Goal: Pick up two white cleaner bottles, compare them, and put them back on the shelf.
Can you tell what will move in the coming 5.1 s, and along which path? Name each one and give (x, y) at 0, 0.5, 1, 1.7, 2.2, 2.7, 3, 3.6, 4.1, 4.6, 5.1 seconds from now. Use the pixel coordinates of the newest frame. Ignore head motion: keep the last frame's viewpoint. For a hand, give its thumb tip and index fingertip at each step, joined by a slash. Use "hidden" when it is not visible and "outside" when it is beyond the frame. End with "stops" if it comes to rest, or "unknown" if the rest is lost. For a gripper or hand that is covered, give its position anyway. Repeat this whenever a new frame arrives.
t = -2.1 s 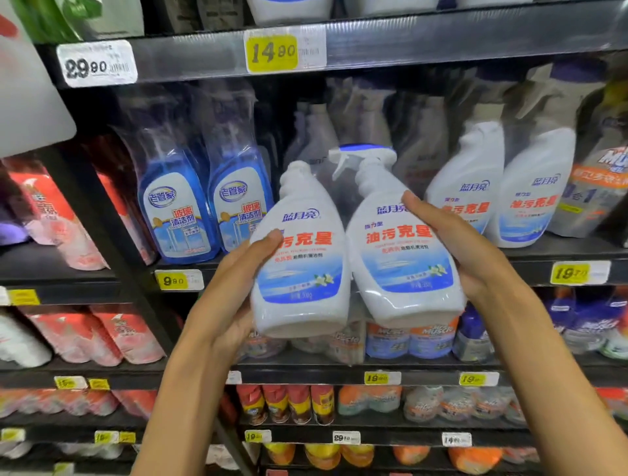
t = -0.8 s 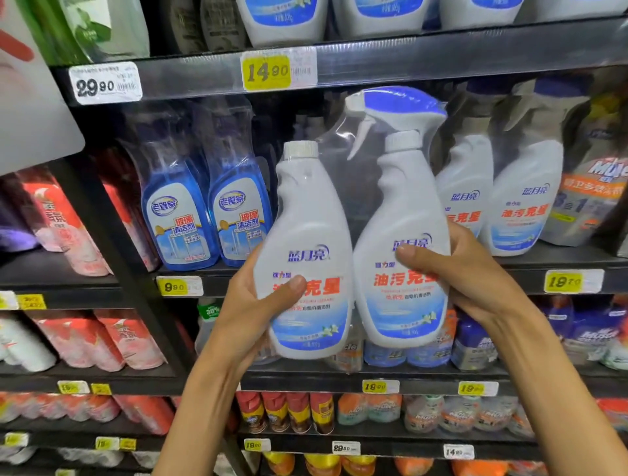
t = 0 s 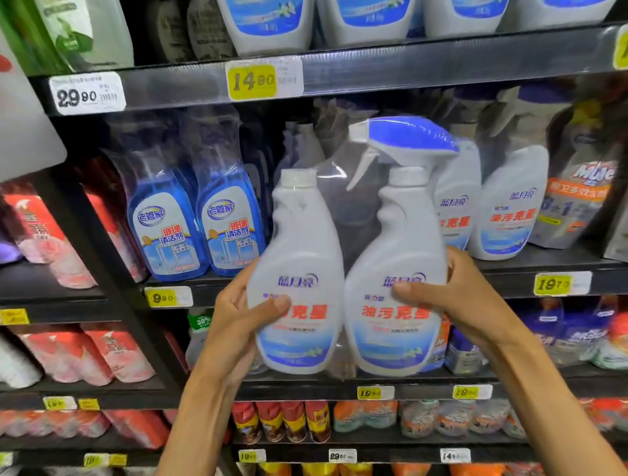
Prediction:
white cleaner bottle twin pack: (345, 275) (346, 275) (344, 260) (323, 260) (337, 278) (338, 271) (349, 266) (352, 309) (347, 276) (350, 259) (315, 261)
left hand: (295, 307)/(286, 260) (288, 286)/(282, 262) (285, 279)/(290, 264) (338, 306)/(387, 328) (265, 274)/(294, 272) (279, 279)/(294, 268) (306, 301)/(306, 281) (270, 364)/(262, 330) (303, 294)/(306, 283) (297, 275)/(310, 272) unknown
right hand: (397, 299)/(384, 267) (404, 225)/(388, 226) (393, 246)/(382, 223) (372, 211)/(353, 225) (386, 204)/(386, 220) (381, 268)/(367, 253) (389, 271)/(383, 246) (412, 314)/(398, 257) (389, 277)/(384, 243) (381, 258)/(371, 231) (376, 226)/(359, 229)

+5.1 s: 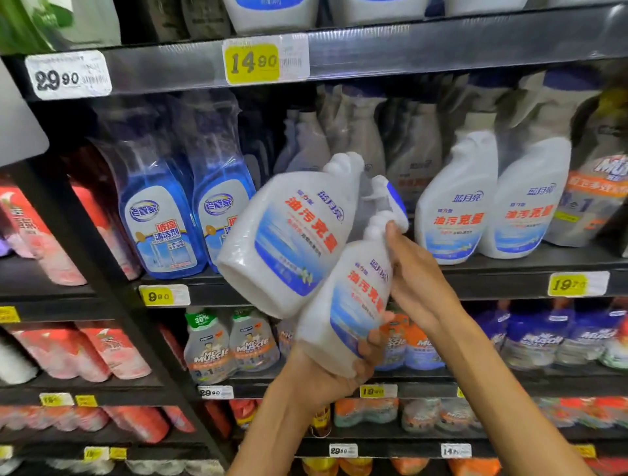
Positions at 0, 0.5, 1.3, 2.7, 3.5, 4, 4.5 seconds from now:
white cleaner bottle twin pack: (319, 260) (329, 275) (337, 194) stops
white cleaner bottle twin pack: (493, 188) (493, 188) (493, 188) (493, 188) (493, 187) (509, 189) (542, 244)
right hand: (384, 223)/(366, 226) (394, 205)/(390, 209) (368, 133)/(384, 143) (569, 160)/(579, 146) (540, 182)/(539, 175) (579, 171)/(558, 170) (610, 205)/(588, 216)

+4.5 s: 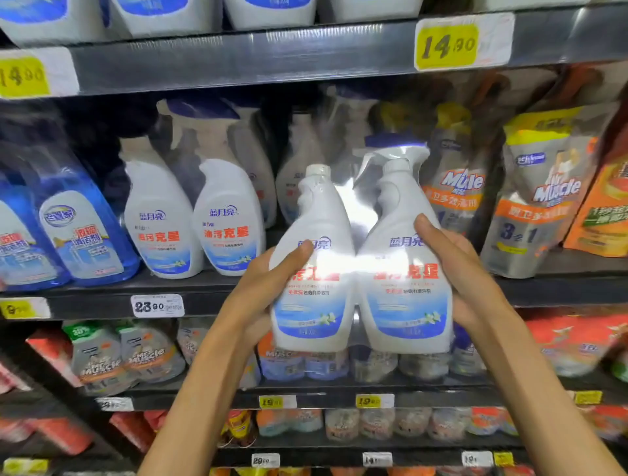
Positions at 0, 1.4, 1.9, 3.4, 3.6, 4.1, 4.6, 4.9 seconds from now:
white cleaner bottle twin pack: (358, 260) (352, 255) (364, 253) (351, 251) (358, 260) (359, 267) (350, 254) (349, 252)
left hand: (312, 249)/(320, 252) (301, 261)/(294, 227) (295, 321)/(298, 252) (269, 227)/(322, 245) (320, 257)/(321, 240) (290, 257)/(301, 255) (314, 306)/(305, 265) (307, 312)/(290, 245)
right hand: (414, 222)/(396, 233) (410, 238)/(390, 218) (420, 314)/(411, 238) (397, 190)/(381, 195) (376, 205)/(402, 201) (406, 230)/(386, 245) (412, 267)/(392, 236) (429, 307)/(406, 236)

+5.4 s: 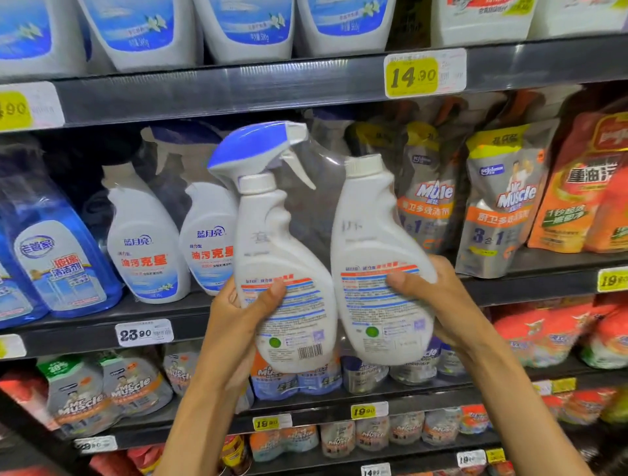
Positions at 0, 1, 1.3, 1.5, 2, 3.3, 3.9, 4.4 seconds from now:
white cleaner bottle twin pack: (334, 265) (339, 271) (340, 272) (333, 274) (328, 271) (336, 255) (349, 264) (338, 261)

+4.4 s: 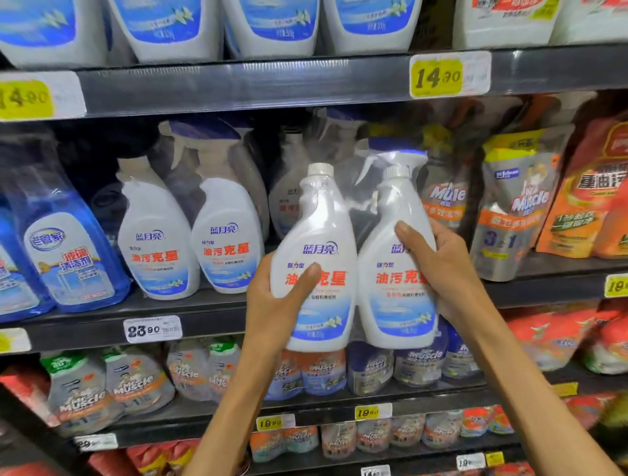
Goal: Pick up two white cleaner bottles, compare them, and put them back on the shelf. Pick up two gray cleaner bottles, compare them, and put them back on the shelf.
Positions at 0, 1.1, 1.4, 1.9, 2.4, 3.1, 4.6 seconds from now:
white cleaner bottle twin pack: (355, 260) (343, 214) (342, 215) (338, 213) (339, 212) (358, 213) (358, 213)
gray Mr Muscle spray bottle and refill pack: (446, 191) (446, 191) (446, 191) (446, 191) (446, 191) (446, 191) (462, 239)
left hand: (318, 271)/(303, 256) (312, 243)/(276, 214) (313, 251)/(277, 219) (311, 250)/(275, 222) (309, 253)/(273, 221) (511, 231)/(475, 203) (467, 242)/(423, 240)
right hand: (396, 226)/(395, 220) (377, 207)/(391, 178) (381, 220)/(397, 186) (377, 215)/(390, 187) (373, 216)/(394, 188) (547, 216)/(552, 196) (495, 213)/(550, 167)

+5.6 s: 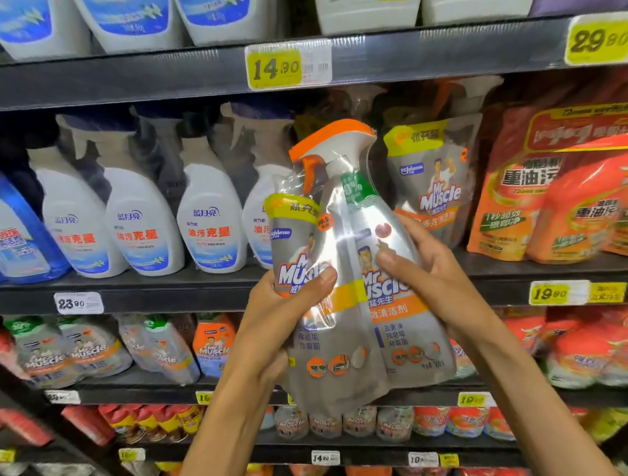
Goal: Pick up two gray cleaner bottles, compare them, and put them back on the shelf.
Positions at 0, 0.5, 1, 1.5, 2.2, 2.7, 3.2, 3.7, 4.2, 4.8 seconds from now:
gray Mr Muscle spray bottle and refill pack: (353, 280) (354, 272) (337, 286) (357, 285) (383, 245) (369, 226) (355, 207) (355, 233) (369, 261) (350, 268)
left hand: (334, 279)/(322, 257) (304, 278)/(320, 258) (265, 276)/(287, 266) (327, 310)/(329, 277) (297, 302)/(307, 285) unknown
right hand: (372, 255)/(372, 211) (392, 239)/(377, 209) (370, 260)/(346, 236) (403, 261)/(382, 237) (403, 147)/(393, 166) unknown

